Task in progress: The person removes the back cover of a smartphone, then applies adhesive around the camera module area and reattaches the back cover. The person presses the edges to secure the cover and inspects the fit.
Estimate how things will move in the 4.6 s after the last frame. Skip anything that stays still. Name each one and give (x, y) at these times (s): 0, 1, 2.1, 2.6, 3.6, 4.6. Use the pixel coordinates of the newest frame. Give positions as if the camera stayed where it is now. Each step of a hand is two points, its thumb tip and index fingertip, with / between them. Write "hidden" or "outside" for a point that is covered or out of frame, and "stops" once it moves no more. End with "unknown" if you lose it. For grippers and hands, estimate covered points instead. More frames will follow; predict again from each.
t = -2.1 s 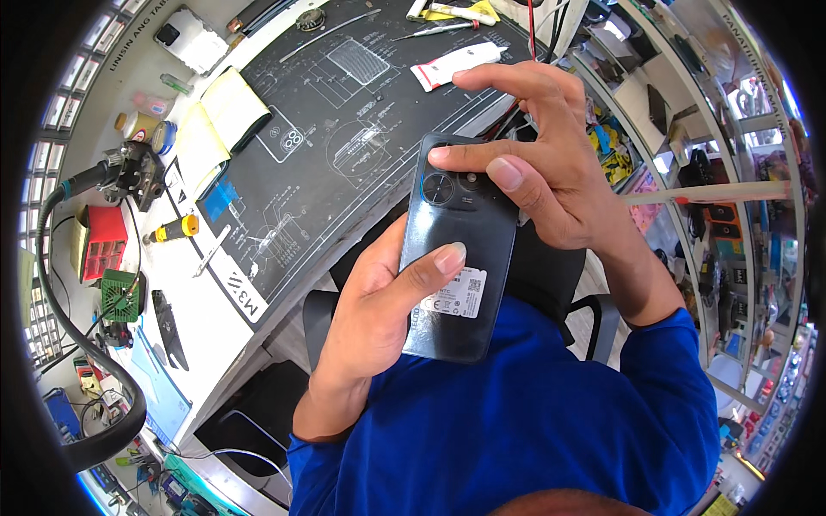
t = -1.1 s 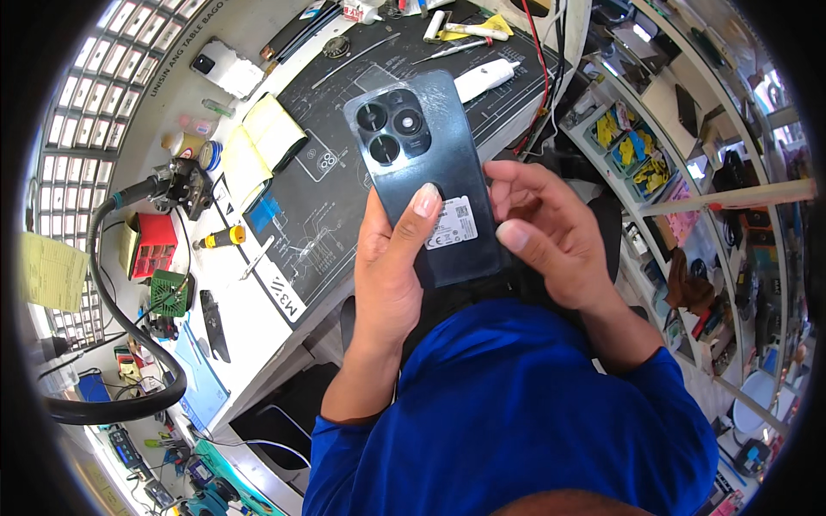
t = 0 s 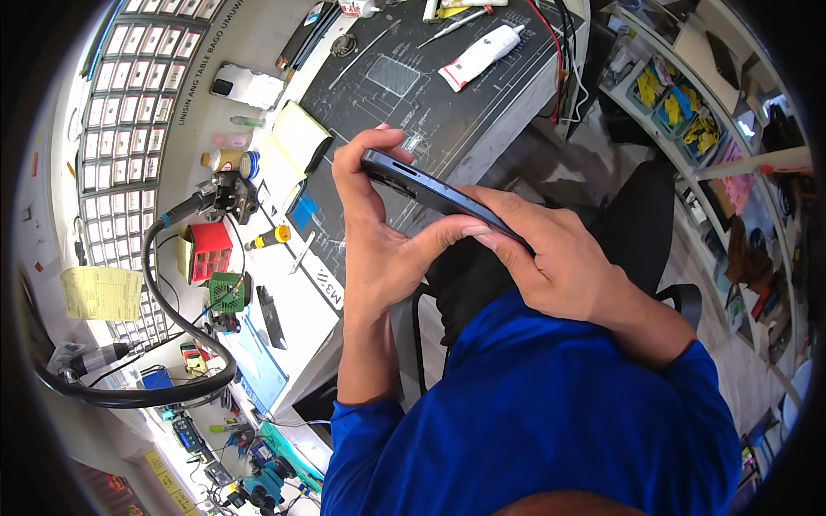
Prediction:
dark blue smartphone: (441, 200) (450, 209) (466, 228) (474, 237) (519, 252) (521, 266)
left hand: (483, 230)/(389, 129) (455, 198)/(405, 145) (464, 234)/(433, 189) (458, 234)/(443, 207) (504, 249)/(494, 248) (502, 249)/(495, 259)
right hand: (491, 238)/(460, 185) (489, 251)/(467, 200) (505, 256)/(478, 212) (512, 261)/(485, 229) (540, 219)/(527, 210) (543, 209)/(520, 211)

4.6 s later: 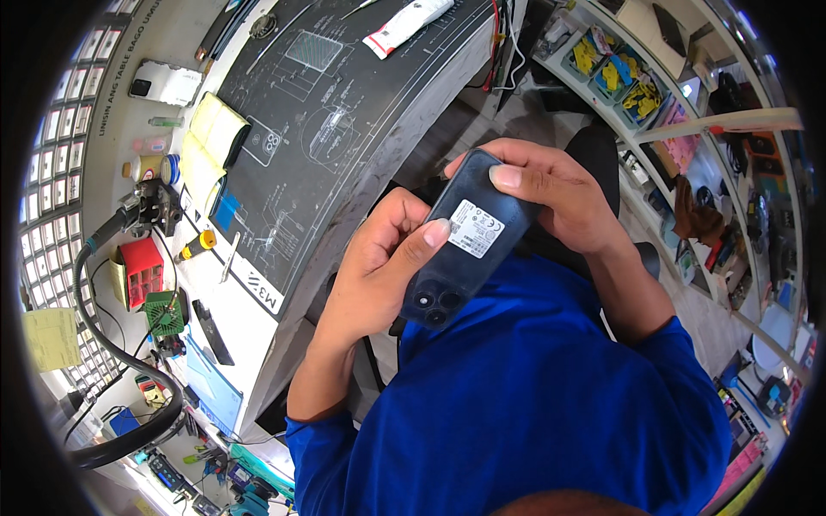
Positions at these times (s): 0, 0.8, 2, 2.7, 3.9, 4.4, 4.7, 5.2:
dark blue smartphone: (467, 240) (459, 247) (440, 209) (424, 222) (383, 221) (412, 204) (423, 215) (427, 190)
left hand: (443, 223)/(436, 236) (448, 235)/(431, 236) (459, 230)/(463, 179) (453, 240)/(442, 163) (448, 242)/(433, 191) (398, 206)/(403, 150) (372, 193)/(378, 169) (320, 180)/(329, 161)
right hand: (488, 172)/(460, 178) (472, 203)/(455, 187) (426, 194)/(399, 156) (429, 183)/(393, 130) (402, 207)/(345, 150) (437, 186)/(419, 169) (441, 197)/(435, 189) (468, 209)/(425, 159)

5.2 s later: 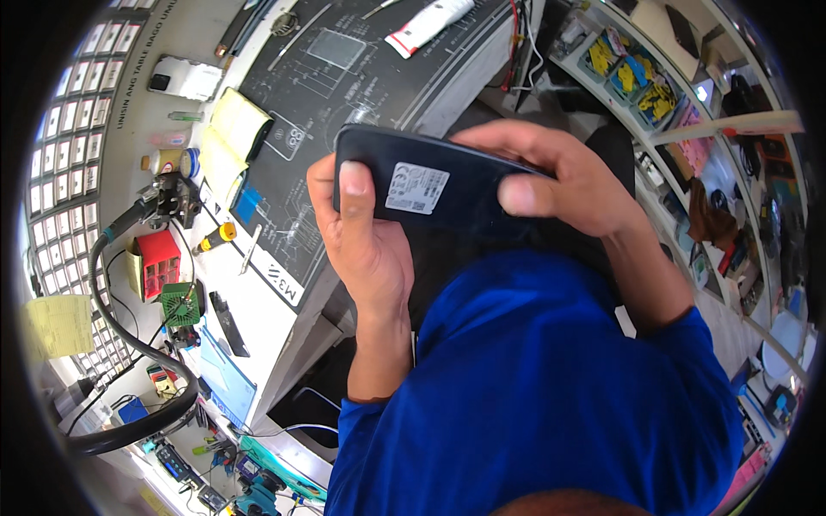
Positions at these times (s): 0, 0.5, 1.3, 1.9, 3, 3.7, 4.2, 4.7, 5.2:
dark blue smartphone: (452, 184) (442, 201) (436, 222) (440, 222) (461, 220) (452, 180) (415, 158) (430, 139) (443, 151)
left hand: (348, 172)/(355, 154) (462, 227)/(326, 137) (395, 207)/(350, 171) (337, 203)/(363, 179) (395, 223)/(389, 198) (444, 182)/(438, 154) (357, 152)/(389, 124) (504, 191)/(282, 66) (521, 222)/(305, 46)
right hand: (491, 203)/(449, 154) (474, 234)/(444, 180) (466, 254)/(436, 201) (478, 247)/(443, 200) (492, 240)/(456, 206) (479, 178)/(461, 180) (476, 252)/(443, 139) (479, 183)/(437, 106) (475, 201)/(434, 118)

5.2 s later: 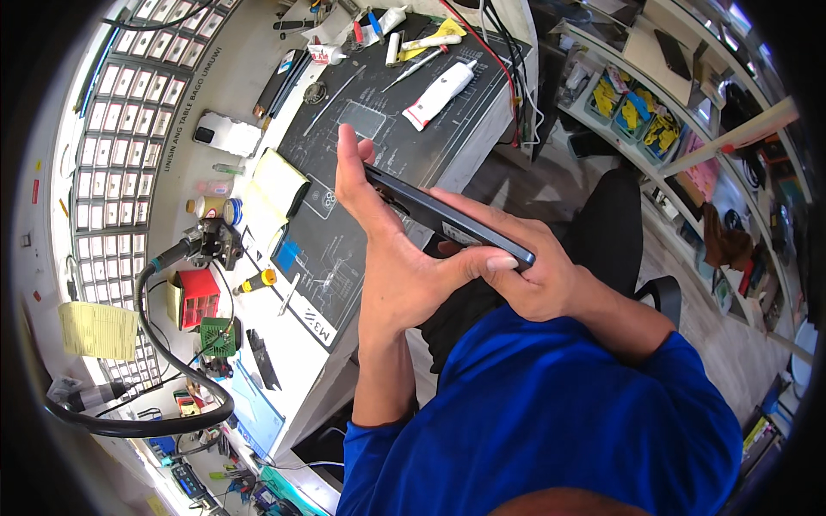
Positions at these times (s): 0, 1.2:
left hand: (512, 271)/(336, 134) (463, 220)/(365, 156)
right hand: (474, 257)/(437, 193) (491, 249)/(460, 201)

